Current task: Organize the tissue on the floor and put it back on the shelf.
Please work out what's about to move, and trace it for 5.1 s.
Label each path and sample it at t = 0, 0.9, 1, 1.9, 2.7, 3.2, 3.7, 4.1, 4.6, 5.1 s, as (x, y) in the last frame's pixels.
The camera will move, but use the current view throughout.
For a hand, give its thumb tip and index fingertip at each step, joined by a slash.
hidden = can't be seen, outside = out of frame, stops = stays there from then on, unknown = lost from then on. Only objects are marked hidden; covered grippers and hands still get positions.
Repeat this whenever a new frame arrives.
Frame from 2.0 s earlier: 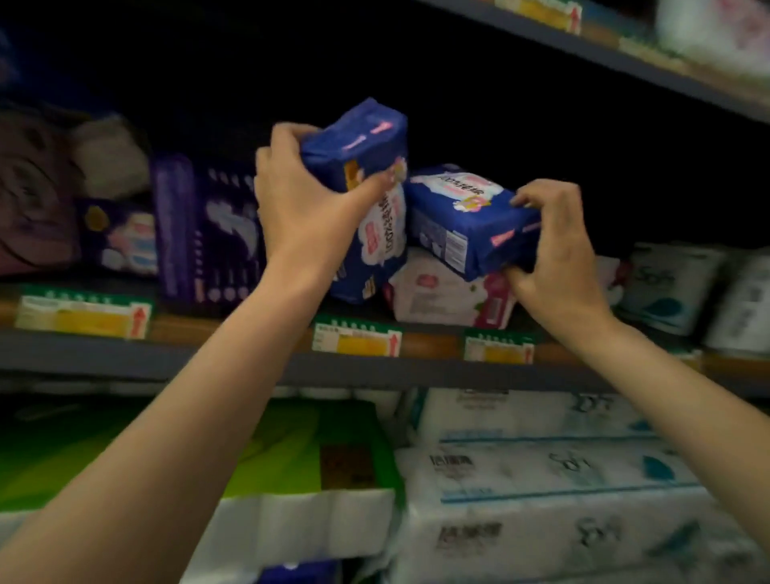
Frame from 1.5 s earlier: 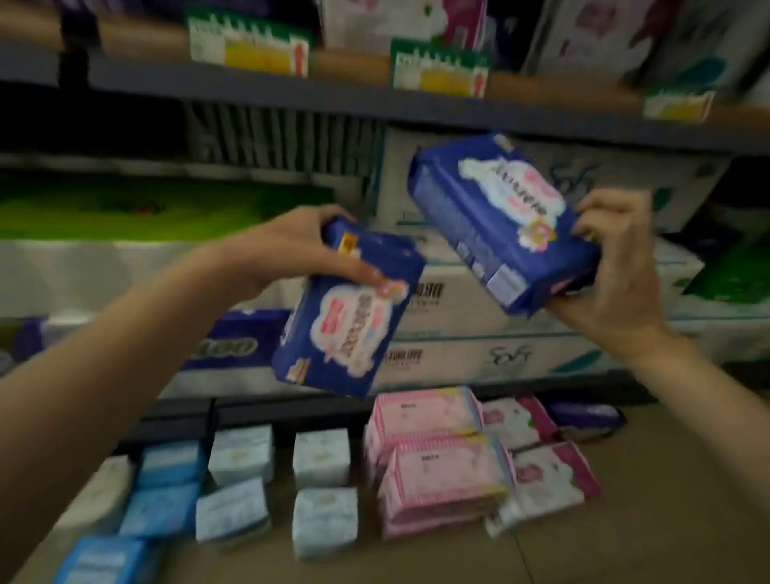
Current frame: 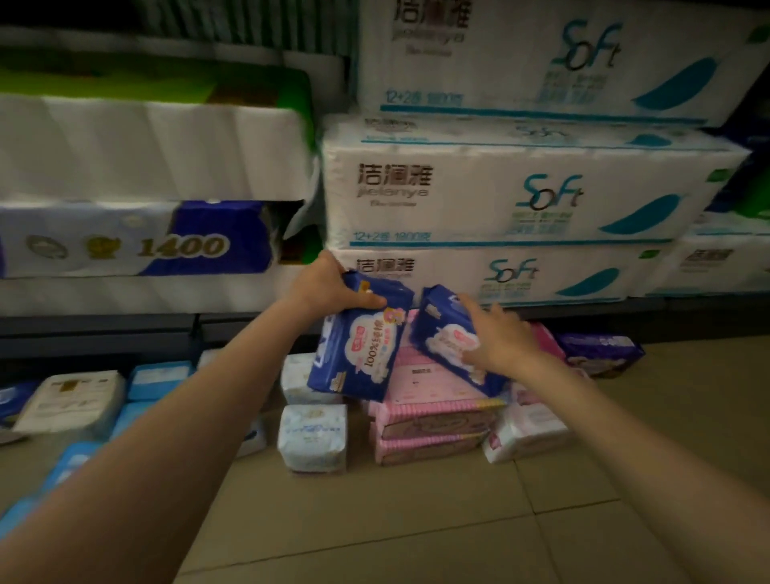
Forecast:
dark blue sanitary pad pack: (361, 337) (247, 400) (220, 413) outside outside outside hidden hidden hidden hidden
dark blue sanitary pad pack: (457, 340) (355, 334) (333, 347) (108, 388) outside outside hidden hidden hidden hidden
left hand: (385, 305)/(361, 269) (277, 371)/(270, 326) (253, 375)/(243, 343) outside outside outside outside outside outside outside
right hand: (458, 353)/(459, 291) (349, 336)/(371, 295) (326, 348)/(344, 303) (122, 395)/(116, 350) outside outside outside outside outside outside

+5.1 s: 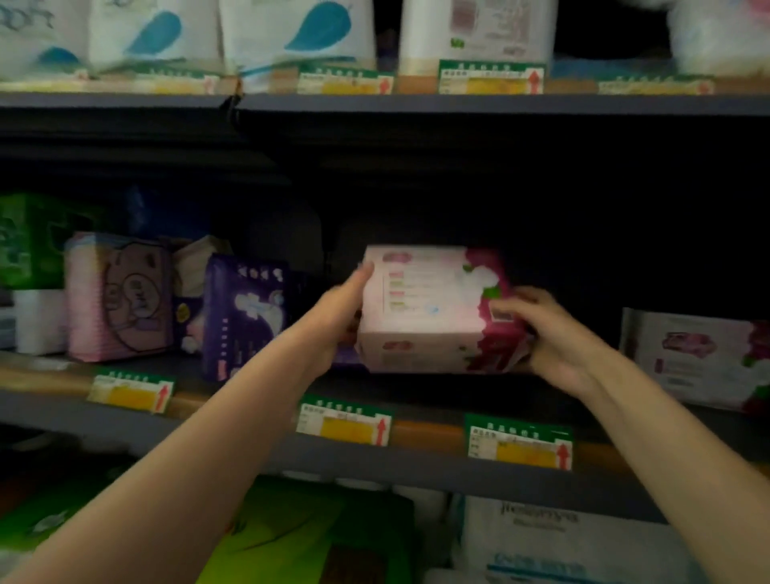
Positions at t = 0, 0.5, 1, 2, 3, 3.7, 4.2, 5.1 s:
white and magenta pad pack: (440, 309) (232, 470) outside outside outside hidden hidden hidden
purple sanitary pad pack: (346, 356) (346, 356) (346, 356) (346, 356) (346, 356) (346, 356) (346, 356) (327, 364)
left hand: (370, 262)/(386, 302) (163, 371)/(195, 349) outside outside outside (229, 385)/(253, 349) (227, 335)/(197, 296) (228, 333)/(222, 285)
right hand: (484, 301)/(500, 295) (334, 414)/(349, 360) outside outside outside (362, 361)/(359, 322) (209, 300)/(239, 265) (299, 380)/(337, 333)

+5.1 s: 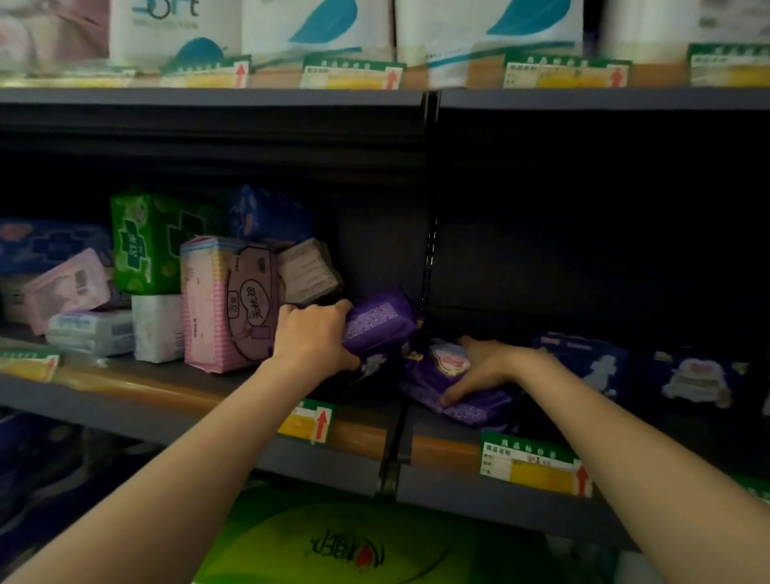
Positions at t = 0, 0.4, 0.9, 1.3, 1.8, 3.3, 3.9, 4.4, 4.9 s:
purple sanitary pad pack: (373, 335) (245, 265) outside outside outside outside hidden hidden hidden
purple sanitary pad pack: (457, 383) (370, 303) outside outside outside hidden outside hidden hidden
left hand: (362, 348)/(350, 296) (264, 257)/(226, 251) outside outside outside outside unknown
right hand: (437, 402)/(457, 347) (347, 321)/(420, 235) outside outside outside unknown

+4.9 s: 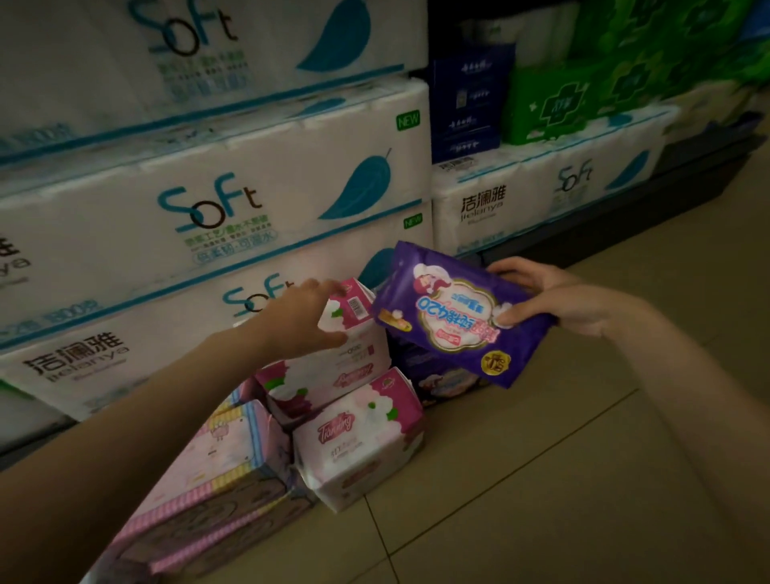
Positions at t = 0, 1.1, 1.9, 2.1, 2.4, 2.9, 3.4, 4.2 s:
purple sanitary pad pack: (460, 313) (489, 378) hidden hidden hidden hidden hidden hidden
left hand: (350, 335)/(347, 287) (376, 333)/(387, 306) outside unknown
right hand: (494, 324)/(479, 276) (473, 379)/(456, 337) outside unknown

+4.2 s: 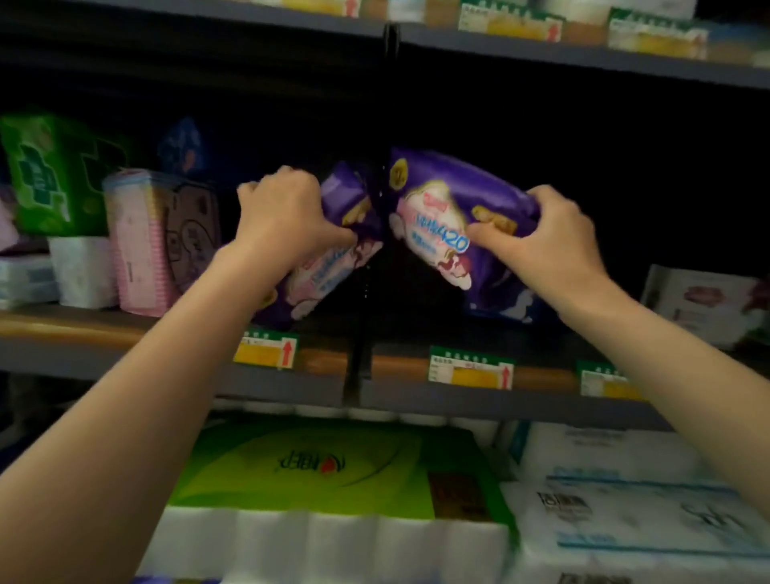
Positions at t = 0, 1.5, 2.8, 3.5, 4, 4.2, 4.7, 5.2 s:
purple sanitary pad pack: (325, 250) outside outside hidden hidden hidden hidden hidden
purple sanitary pad pack: (460, 225) outside outside hidden hidden hidden hidden hidden
white and magenta pad pack: (710, 307) (710, 307) (710, 307) (710, 307) (710, 307) (710, 307) (755, 308) (744, 308)
left hand: (358, 233)/(313, 202) outside outside outside/(758, 429) (658, 310)/(662, 280) (653, 291)/(650, 262) (601, 299)/(594, 276) (658, 317)/(635, 258)
right hand: (464, 222)/(501, 211) outside outside outside (760, 351)/(746, 320) (747, 315)/(745, 271) (689, 310)/(693, 241) (713, 311)/(692, 230)

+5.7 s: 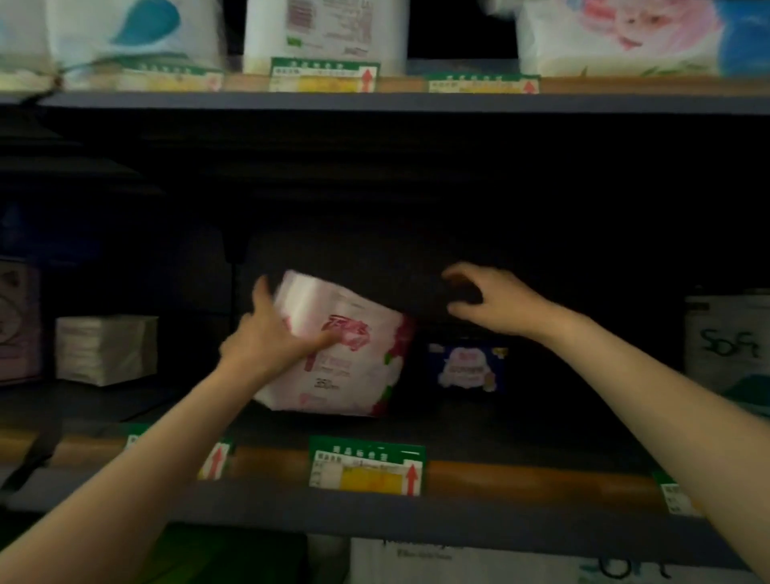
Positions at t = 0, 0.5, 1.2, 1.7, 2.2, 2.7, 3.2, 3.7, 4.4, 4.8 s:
white and magenta pad pack: (337, 347) (303, 367) (303, 365) (170, 213) outside hidden hidden outside outside outside
dark blue sanitary pad pack: (466, 367) (460, 367) (429, 347) (263, 222) outside outside hidden hidden hidden hidden
left hand: (339, 334)/(258, 277) (311, 365)/(224, 309) (311, 365)/(223, 314) (124, 180)/(31, 161) outside unknown
right hand: (441, 305)/(438, 268) (465, 376)/(446, 312) (421, 362)/(418, 312) (282, 222)/(337, 182) outside outside unknown

